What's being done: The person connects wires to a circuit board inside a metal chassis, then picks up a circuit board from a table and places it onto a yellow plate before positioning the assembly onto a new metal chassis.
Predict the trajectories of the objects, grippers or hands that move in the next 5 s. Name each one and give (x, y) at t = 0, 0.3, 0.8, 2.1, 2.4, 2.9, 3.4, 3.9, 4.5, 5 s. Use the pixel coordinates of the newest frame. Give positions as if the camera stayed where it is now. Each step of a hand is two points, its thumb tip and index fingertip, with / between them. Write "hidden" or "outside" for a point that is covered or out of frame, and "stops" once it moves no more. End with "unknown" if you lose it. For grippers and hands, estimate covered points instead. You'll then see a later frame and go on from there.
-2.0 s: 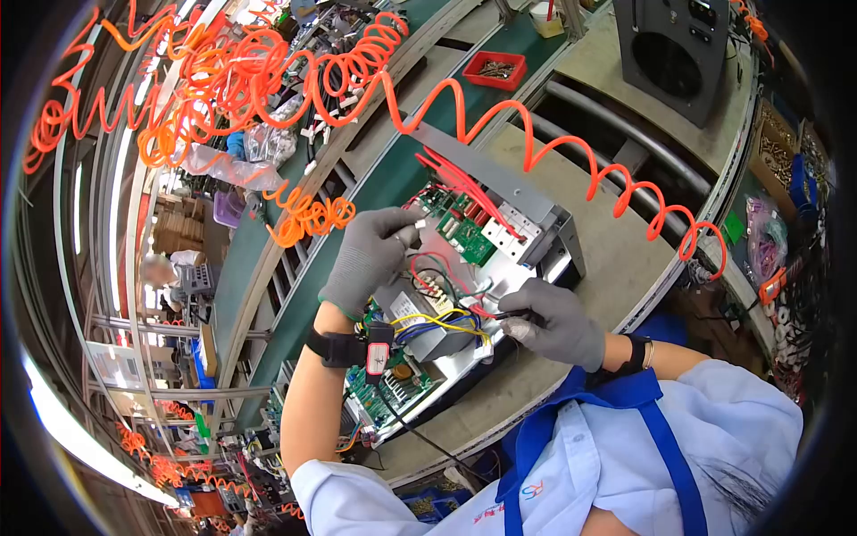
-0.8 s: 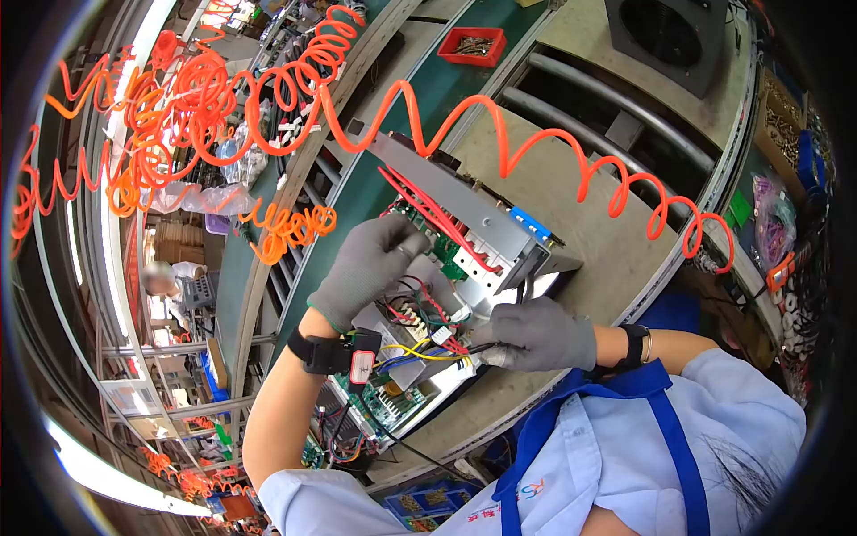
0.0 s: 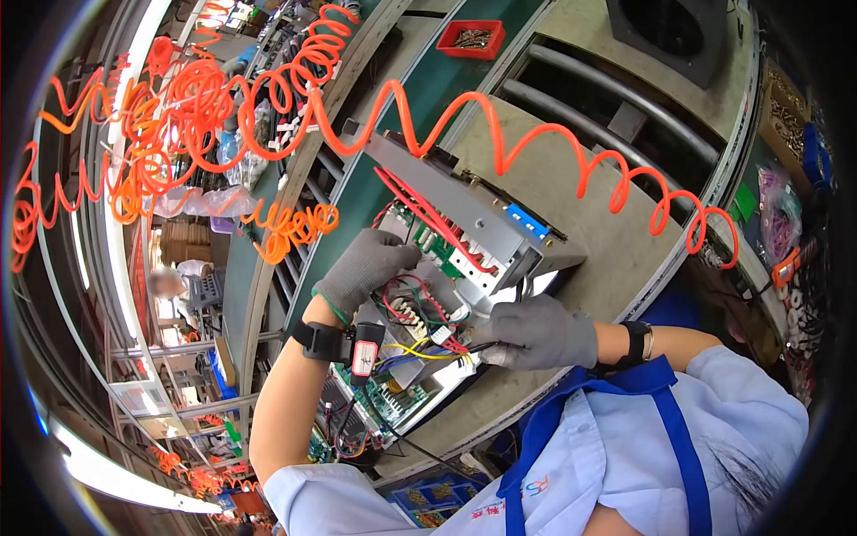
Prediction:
black sleeved cable with red wires and white plug: (489, 344) (490, 345) (490, 346) (506, 322) (519, 368) (525, 335) stops
red, green and black wire bundle: (410, 287) (410, 287) (410, 287) (410, 287) (396, 289) (316, 334) (341, 388) (370, 328) (381, 281) (393, 310)
left hand: (415, 256)/(407, 264) (422, 250)/(413, 266) (415, 256)/(410, 267) (452, 347)/(448, 315) (407, 349)/(400, 325) (243, 348)/(245, 333) (285, 408)/(313, 343) (408, 352)/(388, 242) (356, 239)/(342, 210) (414, 240)/(407, 233)
right hand: (486, 362)/(473, 342) (486, 362)/(473, 343) (485, 364)/(476, 342) (503, 335)/(491, 316) (522, 367)/(512, 349) (480, 368)/(457, 343) (334, 394)/(262, 409) (403, 301)/(353, 278) (360, 198)/(417, 216) (649, 259)/(643, 276)

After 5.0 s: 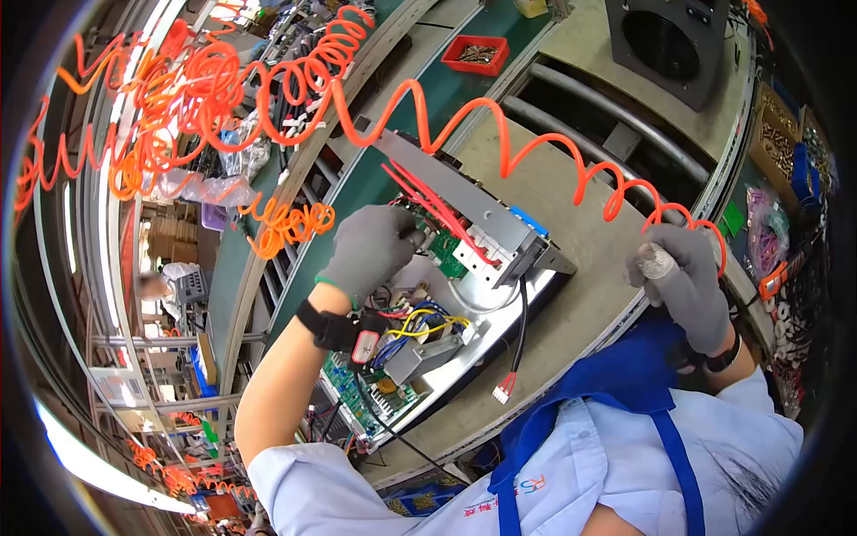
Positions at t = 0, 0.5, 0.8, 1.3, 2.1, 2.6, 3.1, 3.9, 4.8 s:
red, green and black wire bundle: (388, 308) (390, 307) (389, 308) (387, 310) (383, 278) stops
gray sleeved cable with white plug: (482, 308) (482, 308) (482, 308) (482, 308) (482, 308) (456, 324) (406, 291) (471, 224) (445, 242)
left hand: (416, 237)/(408, 231) (420, 243)/(412, 236) (421, 243)/(411, 238) (424, 243)/(416, 230) (423, 251)/(414, 219) (352, 419)/(327, 406) (375, 419)/(361, 411) (372, 408)/(356, 403) (352, 401)/(361, 391)
right hand: (645, 254)/(638, 273) (659, 254)/(647, 271) (656, 254)/(647, 273) (640, 251)/(632, 272) (514, 371)/(507, 352) (462, 336)/(468, 324) (383, 295)/(379, 271) (422, 220)/(428, 210) (418, 233)/(418, 222)

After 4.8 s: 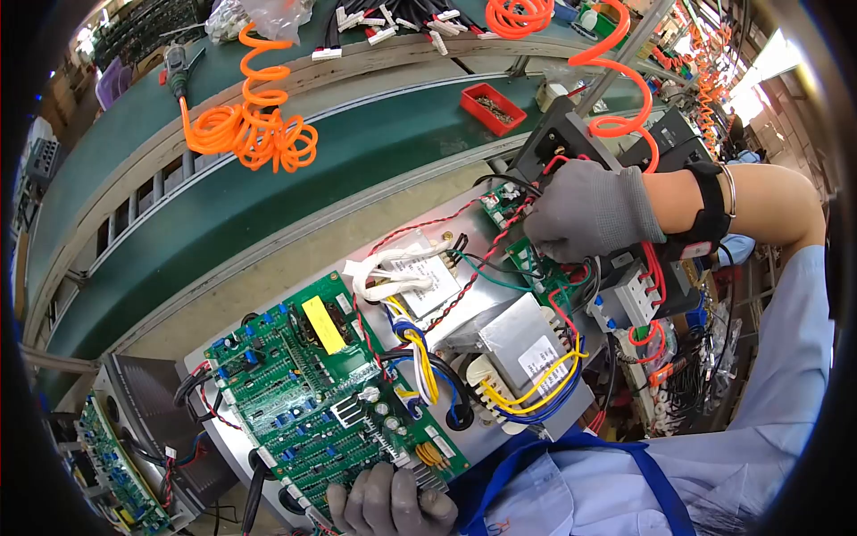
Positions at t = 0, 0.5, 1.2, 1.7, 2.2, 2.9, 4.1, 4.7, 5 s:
gray sleeved cable with white plug: (596, 271) (594, 271) (593, 277) (590, 266) (587, 268) (571, 265) (599, 273) stops
yellow and blue wire bundle with white plug: (542, 393) (542, 393) (542, 393) (542, 393) (542, 393) (542, 393) (512, 348) (457, 449) (444, 437)
left hand: (425, 492)/(403, 470) (434, 492)/(406, 471) (438, 492)/(409, 468) (432, 490)/(403, 469) (429, 488)/(401, 470) (435, 498)/(413, 475) (421, 494)/(418, 479) (434, 534)/(478, 525) (429, 533)/(447, 530)
right hand: (559, 248)/(557, 236) (550, 249)/(553, 235) (563, 252)/(559, 236) (544, 245)/(544, 236) (537, 250)/(547, 235) (538, 247)/(542, 242) (572, 357)/(562, 328) outside/(458, 535) (452, 530)/(428, 518)

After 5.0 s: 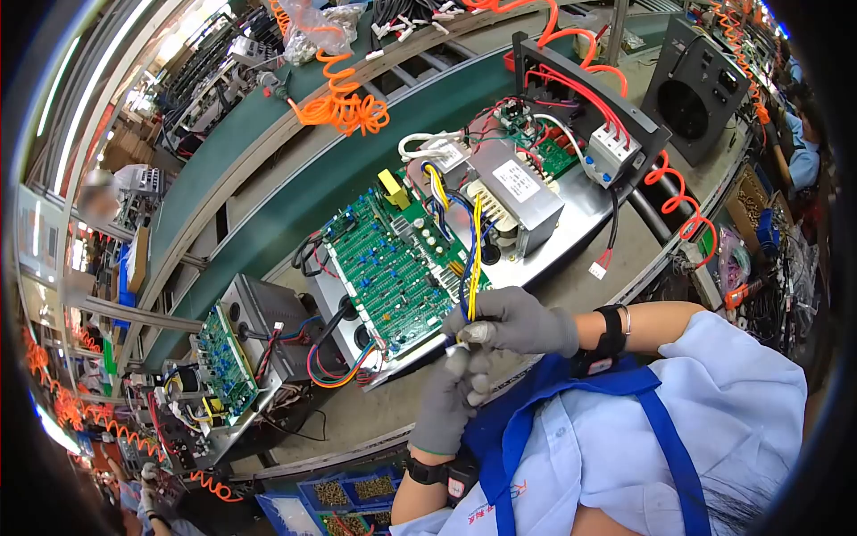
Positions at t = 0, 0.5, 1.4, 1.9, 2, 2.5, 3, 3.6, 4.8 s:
yellow and blue wire bundle with white plug: (473, 264) (475, 267) (434, 343) (475, 328) (475, 288) (486, 188) (478, 191) (493, 187) (487, 189)
left hand: (454, 348)/(474, 358) (427, 358)/(423, 333) (374, 357)/(433, 341) (476, 345)/(451, 321) (465, 337)/(438, 312) (441, 322)/(424, 314) (439, 322)/(424, 315) (438, 319)/(425, 311) (445, 321)/(425, 314)
right hand: (466, 333)/(452, 328) (474, 327)/(452, 326) (451, 334)/(455, 317) (487, 349)/(490, 330) (481, 304)/(496, 294) (488, 261)/(498, 243) (472, 257)/(490, 249) (507, 251)/(499, 239) (496, 269)/(490, 253)

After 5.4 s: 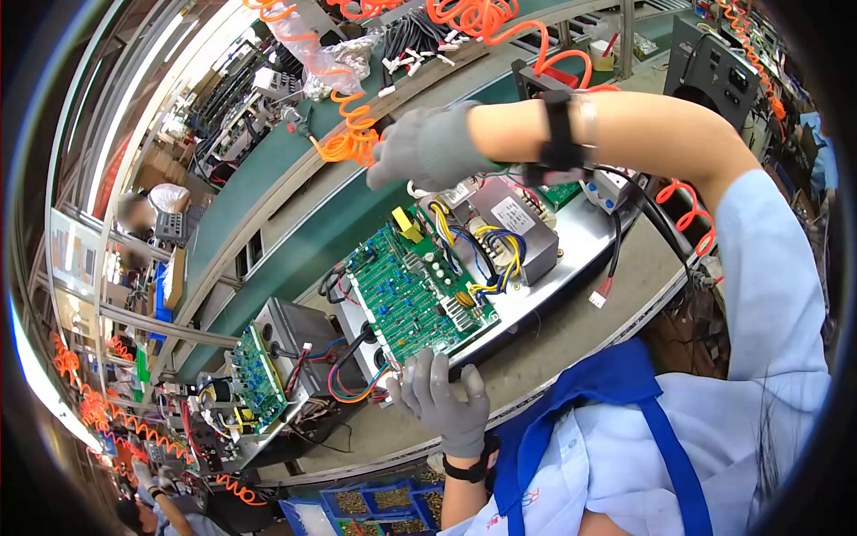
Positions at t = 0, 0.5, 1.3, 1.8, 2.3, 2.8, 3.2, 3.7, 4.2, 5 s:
white sleeved cable with white plug: (412, 188) (466, 138) (486, 66) (446, 109) (442, 139) hidden hidden hidden hidden hidden
long black cable with small white plug: hidden hidden hidden hidden (478, 83) (572, 245) stops
left hand: (465, 368)/(444, 358) (322, 294)/(334, 265) (499, 51)/(503, 63) (455, 75)/(458, 89) (461, 113)/(462, 119) (513, 112)/(499, 123) (514, 122)/(500, 129) (518, 138)/(501, 141) (513, 133)/(501, 140) (530, 117)/(511, 126)
right hand: (419, 181)/(390, 182) (454, 126)/(445, 124) (523, 41)/(505, 46) (532, 116)/(524, 112) (536, 101)/(509, 92) (642, 166)/(631, 146) (627, 152)/(633, 138) (628, 153)/(635, 141) (630, 153)/(636, 142) (629, 165)/(642, 161)

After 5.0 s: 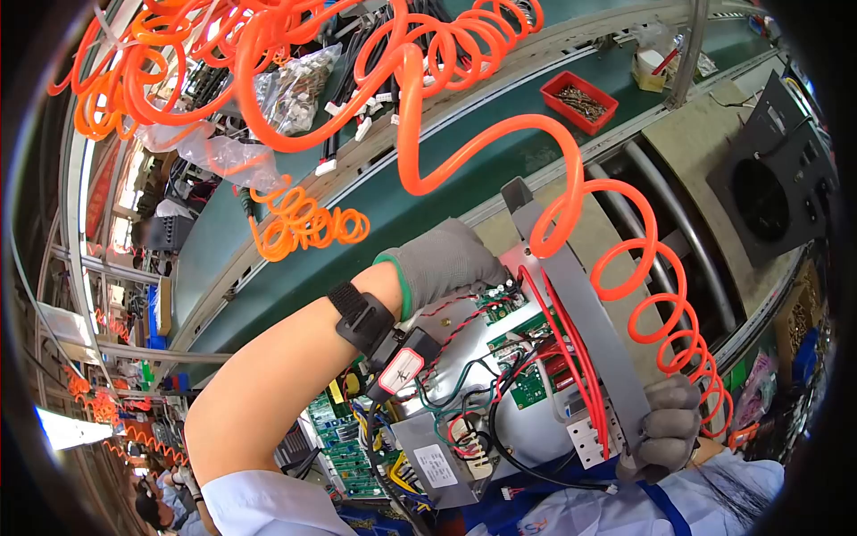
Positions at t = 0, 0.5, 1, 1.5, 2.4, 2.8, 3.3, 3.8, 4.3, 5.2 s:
long black cable with small white plug: (516, 460) (516, 460) (516, 460) (516, 460) (516, 460) (520, 457) outside (377, 448) (384, 452) (402, 418)
left hand: (516, 286)/(484, 291) (506, 284)/(486, 285) (471, 290)/(500, 276) (507, 285)/(488, 275) (491, 278)/(490, 269) (548, 534)/(585, 508) outside (317, 513)/(320, 494) (337, 502)/(349, 484) (398, 499)/(382, 482)
right hand: (614, 449)/(634, 450) (620, 443)/(632, 449) (619, 448)/(631, 451) (618, 449)/(631, 452) (631, 435)/(642, 439) (624, 447)/(665, 430) outside (356, 522)/(356, 501) (353, 515)/(361, 496) (375, 472)/(399, 459)

